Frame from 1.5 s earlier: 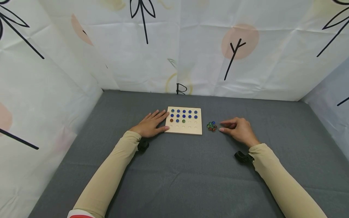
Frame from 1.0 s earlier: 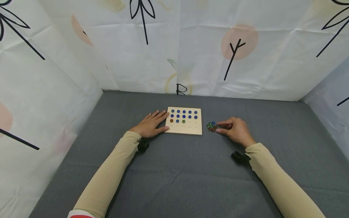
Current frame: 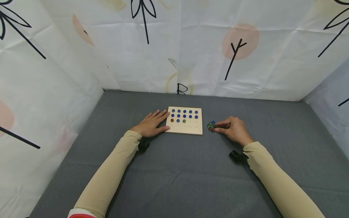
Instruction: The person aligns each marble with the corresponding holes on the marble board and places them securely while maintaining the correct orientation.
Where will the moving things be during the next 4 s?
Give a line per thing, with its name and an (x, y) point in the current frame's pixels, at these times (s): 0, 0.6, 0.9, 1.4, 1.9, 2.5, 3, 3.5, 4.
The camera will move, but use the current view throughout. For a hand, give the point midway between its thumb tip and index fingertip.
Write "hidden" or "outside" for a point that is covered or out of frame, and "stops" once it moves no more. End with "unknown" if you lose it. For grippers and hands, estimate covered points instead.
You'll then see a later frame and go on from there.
amber glass marble: (215, 127) (215, 123) (211, 122) (202, 121) (196, 120) (192, 121) stops
right hand: (216, 128) (215, 125) (211, 123) (202, 122) (196, 122) (192, 123) stops

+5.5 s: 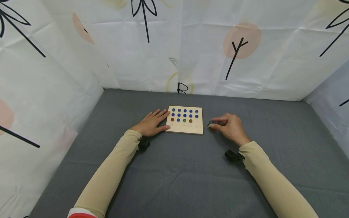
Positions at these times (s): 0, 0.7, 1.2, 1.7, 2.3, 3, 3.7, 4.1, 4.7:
amber glass marble: (213, 130) (213, 130) (213, 130) (213, 130) (213, 130) (211, 126) (203, 121) (200, 120) (198, 121)
right hand: (212, 124) (218, 129) (218, 132) (216, 131) (214, 132) (211, 128) (202, 123) (200, 122) (197, 122)

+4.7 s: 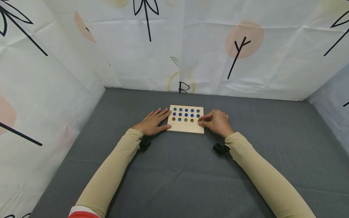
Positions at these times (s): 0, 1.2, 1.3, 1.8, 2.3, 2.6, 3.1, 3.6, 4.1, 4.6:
right hand: (198, 122) (200, 121) (201, 121) (208, 122) (216, 125) (218, 128) (216, 130) (213, 130) (211, 130) (210, 130)

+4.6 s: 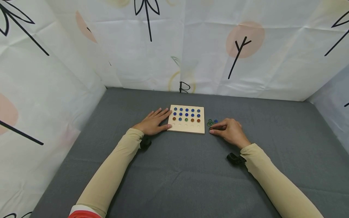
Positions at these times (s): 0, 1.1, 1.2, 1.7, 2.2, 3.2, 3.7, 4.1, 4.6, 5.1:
amber glass marble: (211, 129) (192, 125) (190, 125) (181, 126) (178, 126) (176, 124) stops
right hand: (210, 130) (191, 127) (189, 127) (180, 127) (176, 127) (173, 125) (172, 124) (173, 123) (176, 123) (183, 123)

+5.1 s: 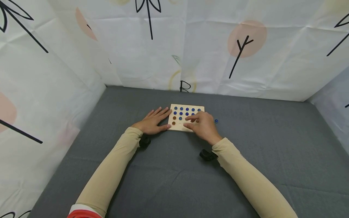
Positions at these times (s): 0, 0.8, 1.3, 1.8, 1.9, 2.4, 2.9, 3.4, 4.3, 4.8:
blue glass marble: (216, 121) (216, 121) (216, 121) (216, 121) (216, 121) (216, 120) (216, 121) (217, 120) (202, 121) (192, 122)
right hand: (184, 122) (206, 119) (217, 117) (218, 120) (217, 121) (216, 121) (216, 121) (217, 120) (201, 122) (190, 123)

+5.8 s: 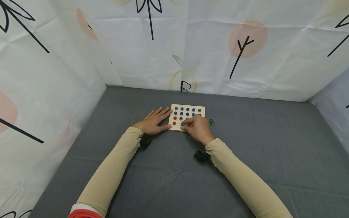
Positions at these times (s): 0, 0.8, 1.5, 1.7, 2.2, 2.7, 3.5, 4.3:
right hand: (180, 126) (178, 124) (179, 124) (180, 123) (190, 123) (203, 121) (216, 122) (214, 124)

